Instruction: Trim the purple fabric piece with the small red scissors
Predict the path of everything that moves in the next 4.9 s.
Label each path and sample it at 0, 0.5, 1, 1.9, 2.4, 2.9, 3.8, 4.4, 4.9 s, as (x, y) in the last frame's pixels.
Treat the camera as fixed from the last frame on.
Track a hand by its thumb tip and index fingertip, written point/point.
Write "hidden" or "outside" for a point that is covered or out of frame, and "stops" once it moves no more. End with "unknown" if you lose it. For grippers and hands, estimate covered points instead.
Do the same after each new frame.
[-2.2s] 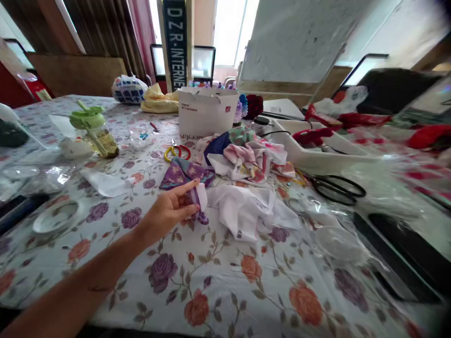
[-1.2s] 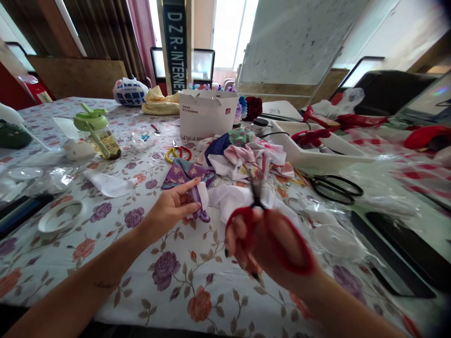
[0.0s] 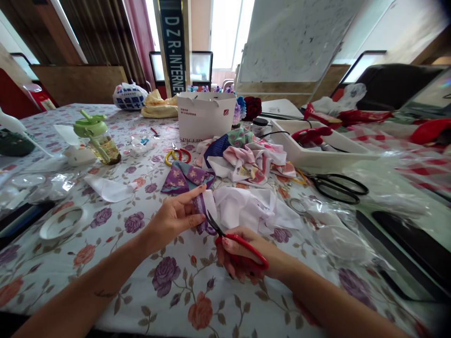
small red-handled scissors: (234, 244) (228, 245) (226, 251) (230, 248) stops
left hand: (207, 215)/(206, 184) (213, 221)/(211, 192) (212, 221)/(208, 193) (213, 225)/(209, 191) stops
right hand: (218, 241)/(222, 264) (210, 242)/(221, 261) (206, 252)/(226, 260) (213, 243)/(224, 260) (214, 244)/(226, 261) stops

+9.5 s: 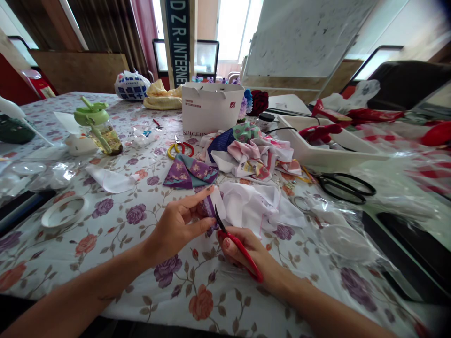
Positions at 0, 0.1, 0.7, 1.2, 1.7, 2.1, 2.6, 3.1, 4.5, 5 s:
left hand: (217, 220)/(212, 187) (217, 221)/(212, 187) (217, 222)/(213, 188) (216, 222)/(213, 188) (217, 222)/(214, 188) (216, 222)/(213, 187) (213, 211)/(212, 188) (214, 215)/(212, 185) (215, 219)/(213, 187) (216, 219)/(213, 186)

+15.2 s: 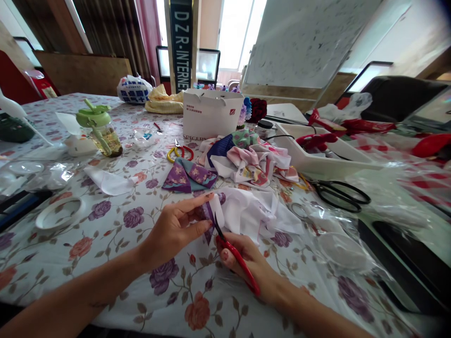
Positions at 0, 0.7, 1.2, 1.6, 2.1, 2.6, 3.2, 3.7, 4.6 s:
small red-handled scissors: (233, 253) (231, 251) (232, 250) (232, 250) (232, 249) (231, 249) (248, 230) (245, 224) (269, 204)
small purple fabric piece with white strip: (212, 214) (211, 213) (211, 212) (212, 213) (211, 212) (208, 208) (208, 216) (212, 225) (210, 219)
left hand: (213, 223)/(215, 194) (213, 220)/(213, 193) (213, 219)/(211, 192) (212, 221)/(212, 192) (211, 219)/(210, 191) (208, 213)/(206, 186) (208, 209)/(210, 201) (220, 236)/(224, 213) (217, 226)/(214, 193)
right hand: (218, 248)/(230, 261) (218, 248)/(232, 261) (219, 248)/(230, 260) (219, 248)/(232, 260) (218, 247)/(234, 261) (216, 245)/(232, 260) (224, 224)/(233, 227) (221, 230)/(233, 226) (249, 198)/(247, 206)

